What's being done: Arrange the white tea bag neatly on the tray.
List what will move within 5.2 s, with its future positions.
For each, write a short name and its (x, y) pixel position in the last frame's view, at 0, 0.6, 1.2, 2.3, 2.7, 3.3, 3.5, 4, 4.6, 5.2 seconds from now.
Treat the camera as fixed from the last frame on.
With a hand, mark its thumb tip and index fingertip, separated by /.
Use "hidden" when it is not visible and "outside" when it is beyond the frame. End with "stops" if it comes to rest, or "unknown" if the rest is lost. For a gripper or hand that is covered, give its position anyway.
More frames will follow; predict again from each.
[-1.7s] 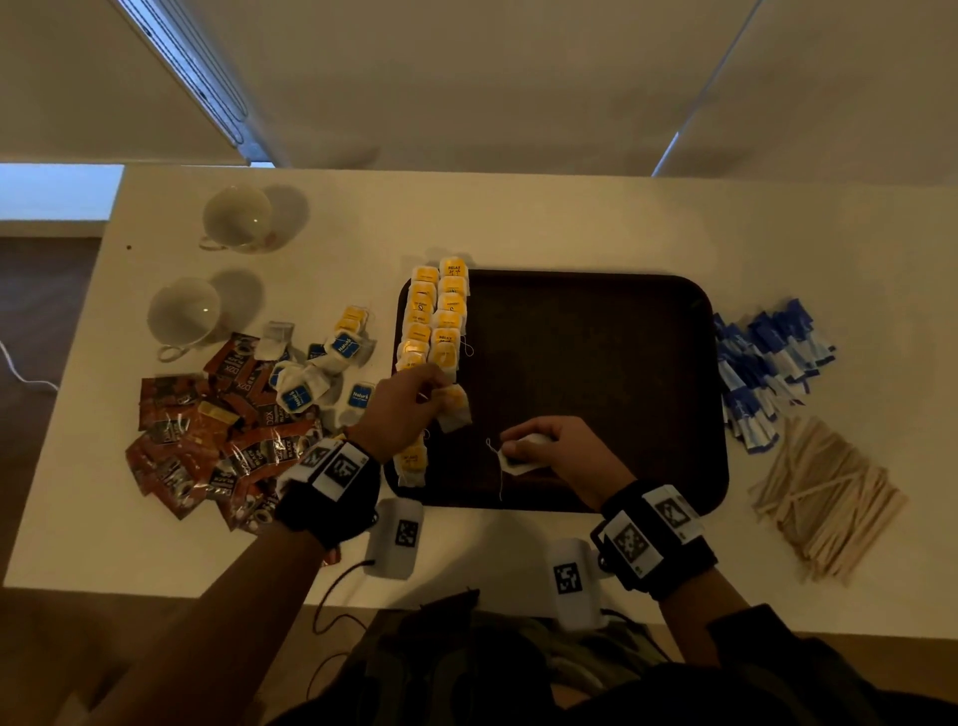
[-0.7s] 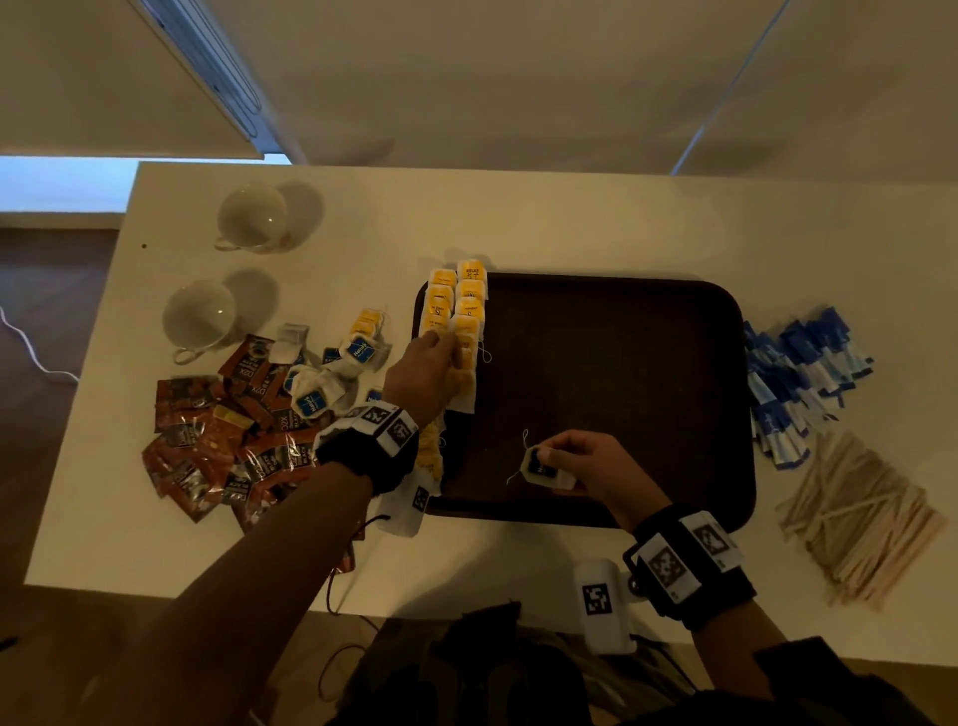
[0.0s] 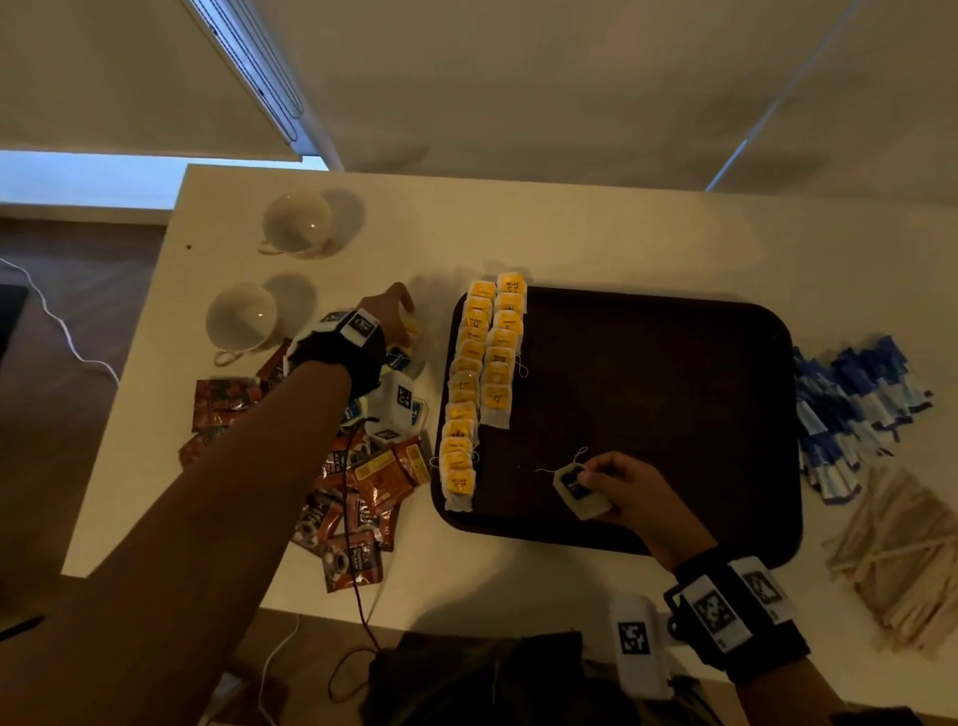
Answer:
white tea bag with blue tag: (579, 491) (563, 488) (545, 491) (572, 507) (569, 504) (561, 502) (565, 499) (568, 497) (560, 488) (555, 485)
white tea bag with yellow tag: (409, 323) (436, 336) (538, 438) (494, 425) (498, 425) (498, 418) (498, 416) hidden hidden hidden
white tea bag with yellow tag: (409, 335) (434, 349) (543, 456) (564, 473) (561, 470) (527, 459) (502, 461) (494, 438) (501, 444) (498, 425)
left hand: (410, 344)/(406, 311) (435, 341)/(430, 341) (534, 430)/(533, 431) (497, 406)/(494, 396) (509, 395)/(505, 387) (519, 446)/(517, 443) (504, 447)/(500, 444) (497, 415)/(494, 401) (497, 454)/(509, 435) (527, 442)/(527, 429)
right hand: (579, 474)/(577, 474) (564, 469)/(563, 466) (550, 479)/(550, 472) (575, 490)/(581, 485) (572, 487)/(577, 485) (565, 487)/(565, 482) (568, 481)/(569, 479) (572, 481)/(574, 478) (568, 480)/(569, 481) (561, 476)/(560, 473)

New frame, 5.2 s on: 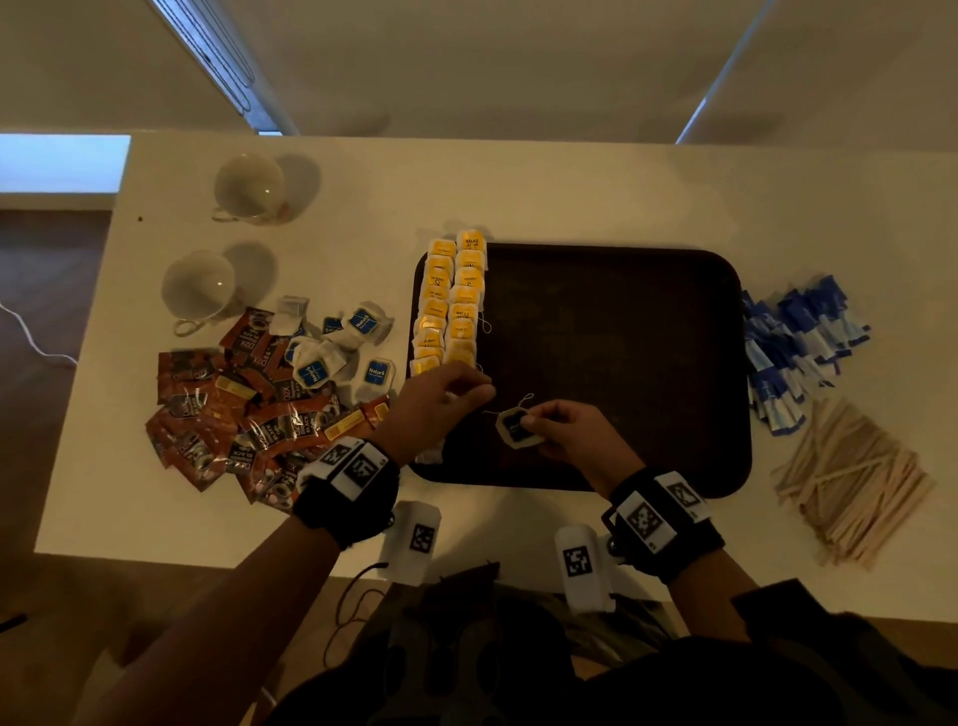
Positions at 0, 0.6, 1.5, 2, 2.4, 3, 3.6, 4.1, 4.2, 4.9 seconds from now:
white tea bag with blue tag: (518, 428) (463, 402) (460, 387) (461, 378) stops
white tea bag with yellow tag: (464, 379) (459, 359) stops
left hand: (488, 389)/(489, 377) (464, 384)/(463, 379) (470, 400)/(462, 378) (462, 394)/(466, 363) (459, 383)/(460, 358) (439, 434)/(421, 417) (416, 422)/(395, 406) (354, 327)/(345, 307) (367, 318)/(344, 306) (375, 309)/(369, 302)
right hand: (523, 419)/(522, 416) (512, 428)/(510, 416) (476, 333)/(488, 335) (463, 312)/(471, 319) (477, 294)/(492, 291) (482, 299)/(499, 282) (460, 275)/(462, 257) (473, 328)/(468, 320) (491, 344)/(485, 331) (489, 340)/(476, 332)

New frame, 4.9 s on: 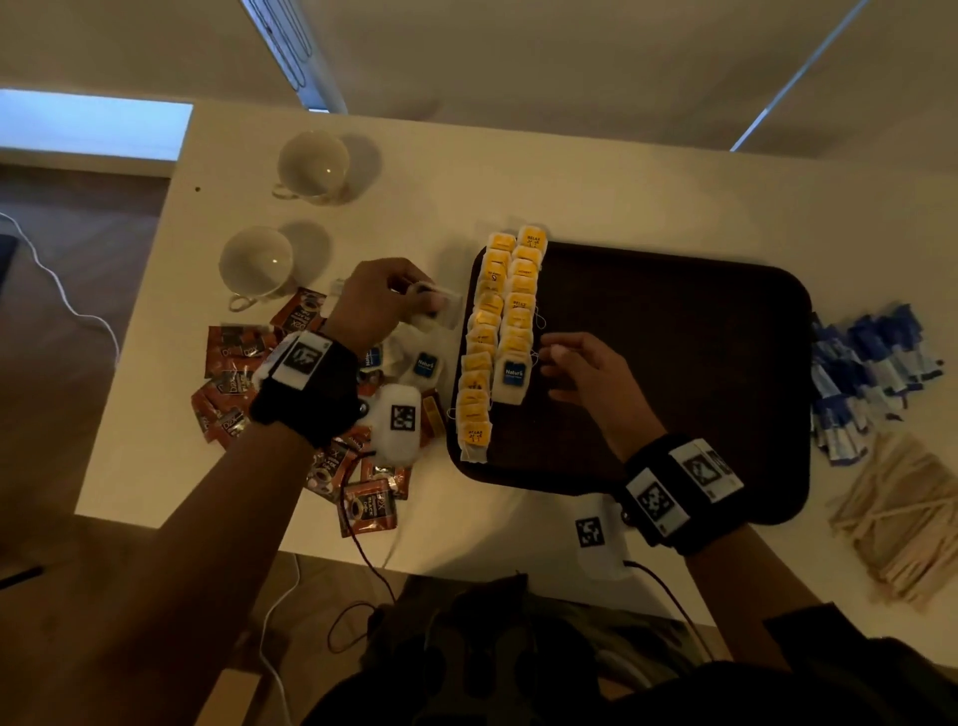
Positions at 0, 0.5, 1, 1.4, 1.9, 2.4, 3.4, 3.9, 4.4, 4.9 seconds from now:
white tea bag with blue tag: (431, 302) (530, 423) (539, 421) (549, 422) (566, 438) (574, 451) (545, 425) (511, 396) stops
white tea bag with blue tag: (445, 311) (543, 437) (568, 455) (582, 449) (600, 469) (608, 477) (593, 453) (587, 443) (582, 427) (575, 419)
left hand: (440, 301)/(434, 294) (527, 413)/(534, 379) (538, 425)/(545, 404) (544, 415)/(553, 404) (555, 418)/(563, 427) (572, 433)/(571, 422) (541, 406)/(539, 402) (520, 383)/(516, 375) (554, 375)/(547, 373) (557, 379)/(568, 394)
right hand: (557, 343)/(542, 334) (525, 379)/(498, 383) (557, 425)/(538, 418) (569, 428)/(557, 427) (588, 424)/(570, 432) (591, 424)/(575, 432) (565, 421)/(559, 424) (590, 435)/(573, 414) (586, 417)/(583, 392) (562, 422)/(573, 365)

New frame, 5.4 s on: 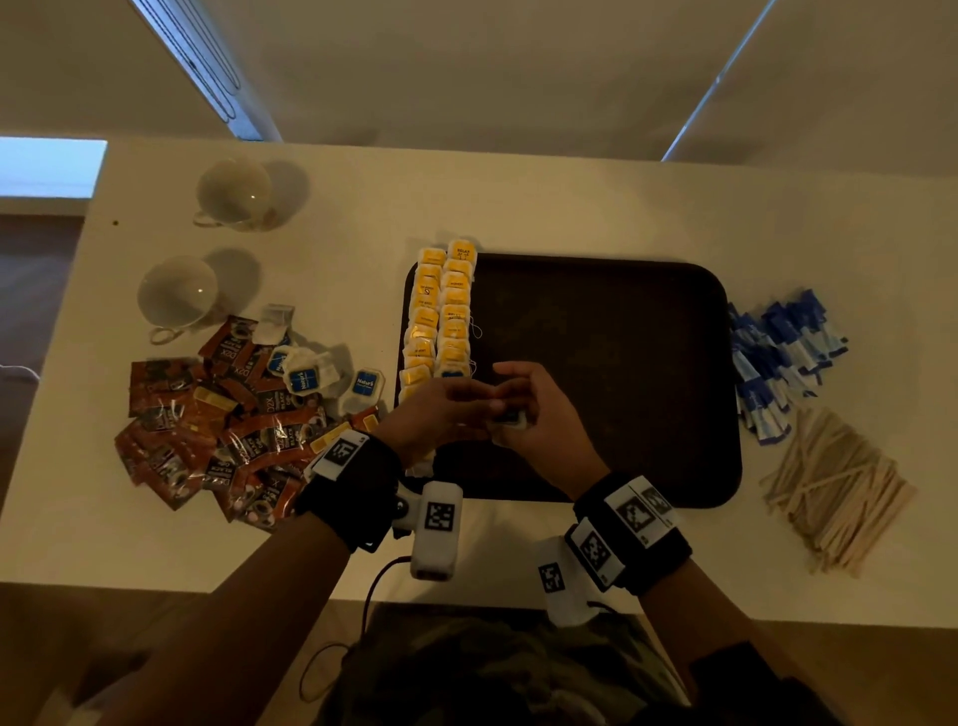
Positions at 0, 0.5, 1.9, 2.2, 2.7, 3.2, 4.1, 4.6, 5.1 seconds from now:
white tea bag with blue tag: (512, 418) (492, 420) (454, 421) stops
white tea bag with blue tag: (304, 379) (304, 379) hidden (302, 370) (325, 355) (407, 401) (502, 404) (508, 379) (498, 371)
white tea bag with blue tag: hidden hidden hidden hidden (346, 358) (442, 417) (508, 386) (517, 370) (522, 370)
white tea bag with blue tag: hidden hidden hidden hidden hidden hidden (513, 431) (514, 416) (501, 404)
left hand: (500, 403)/(508, 397) (485, 404)/(491, 392) (339, 366)/(326, 358) (319, 381)/(282, 352) (330, 357)/(321, 350) (432, 423)/(439, 404) (496, 396)/(486, 391) (501, 378)/(502, 373) (492, 375)/(489, 375)
right hand: (487, 425)/(495, 369) (502, 413)/(497, 397) (478, 425)/(478, 409) (474, 416)/(470, 402) (466, 411)/(462, 397) (414, 378)/(405, 372) (509, 388)/(505, 387) (511, 378)/(501, 361) (507, 380)/(500, 359)

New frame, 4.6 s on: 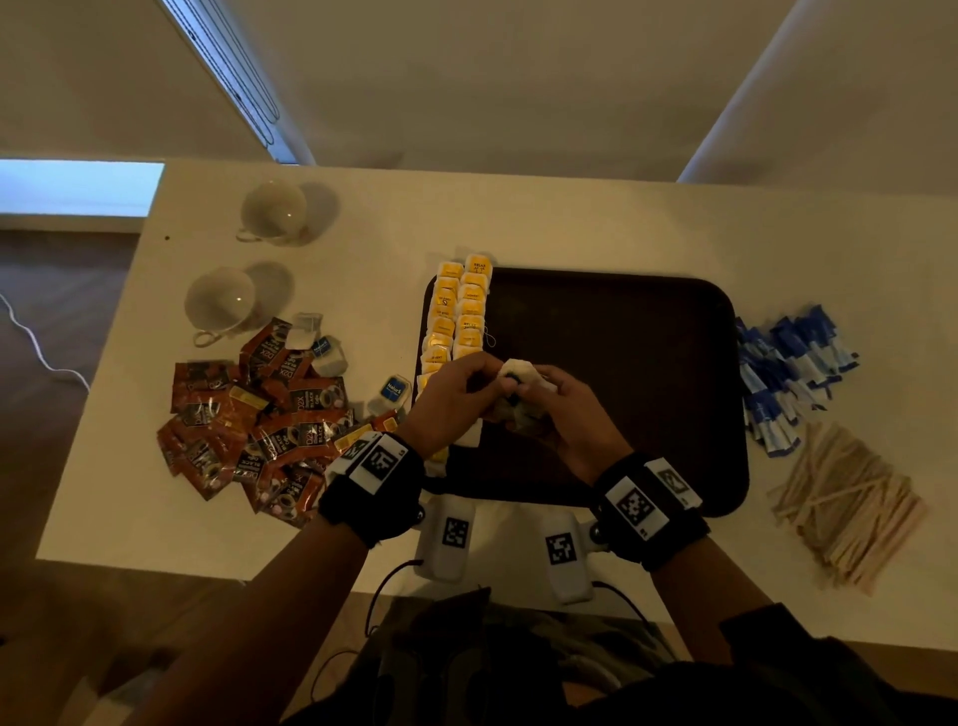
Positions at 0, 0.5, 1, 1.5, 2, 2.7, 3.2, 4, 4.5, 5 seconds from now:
white tea bag with blue tag: (515, 380) (506, 372) (501, 368) (487, 354) (470, 444) stops
white tea bag with blue tag: (525, 374) (530, 374) (524, 369) (510, 385) (537, 389) (518, 400) (505, 407) (493, 392) (481, 396) (478, 420)
white tea bag with blue tag: (522, 418) (510, 406) (517, 404) (504, 403) (523, 406) (510, 416) (512, 425) (501, 436) (511, 448) (537, 465)
left hand: (510, 381)/(512, 377) (502, 379)/(499, 378) (486, 370)/(485, 363) (466, 354)/(460, 357) (463, 435)/(460, 425) (479, 381)/(473, 382) (489, 399)/(487, 396) (502, 393)/(503, 394) (476, 375)/(486, 382) (477, 399)/(481, 404)
right hand: (519, 381)/(511, 366) (515, 384)/(510, 365) (520, 375)/(510, 361) (517, 385)/(511, 372) (542, 388)/(538, 381) (525, 401)/(523, 394) (520, 395)/(511, 392) (508, 411)/(502, 400) (519, 425)/(512, 407) (500, 412)/(498, 407)

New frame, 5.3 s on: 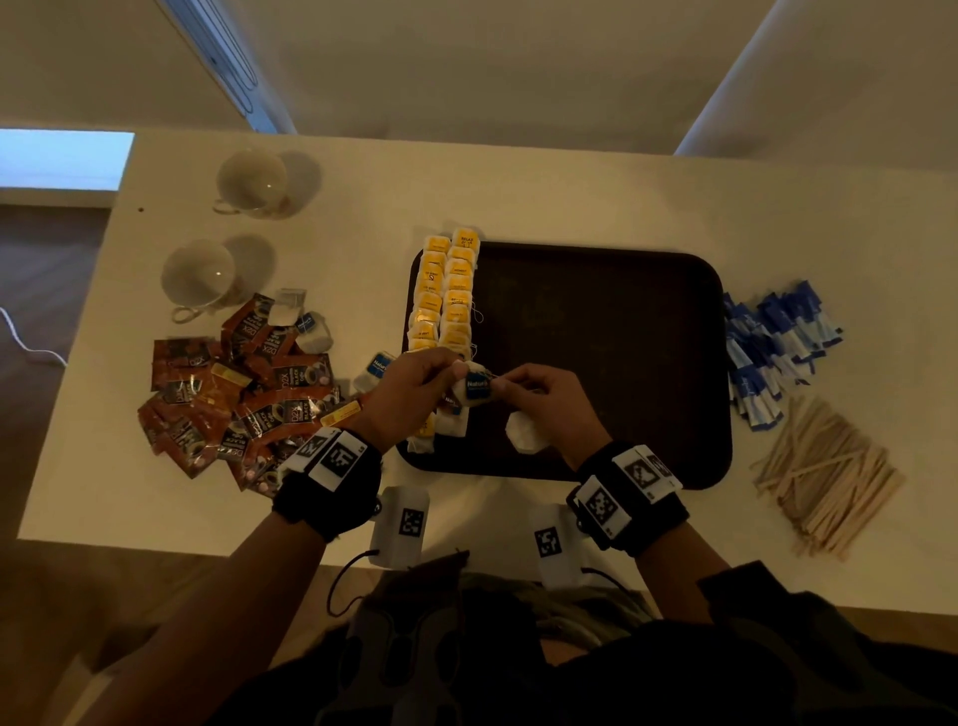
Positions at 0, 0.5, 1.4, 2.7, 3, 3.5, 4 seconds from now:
white tea bag with blue tag: (473, 385) (483, 366) (571, 314) (552, 330) (526, 349) (508, 383) (521, 370)
white tea bag with blue tag: (527, 431) (527, 437) (593, 389) (580, 390) (558, 406) (544, 426) (568, 417)
left hand: (461, 365)/(471, 374) (472, 356)/(478, 354) (524, 383)/(531, 411) (495, 406)/(509, 413) (501, 385)/(509, 393) (516, 341)/(519, 332) (503, 362)/(502, 334)
right hand: (496, 382)/(492, 383) (487, 384)/(494, 355) (574, 318)/(570, 326) (559, 312)/(540, 323) (541, 329)/(515, 335) (517, 363)/(499, 374) (542, 344)/(515, 350)

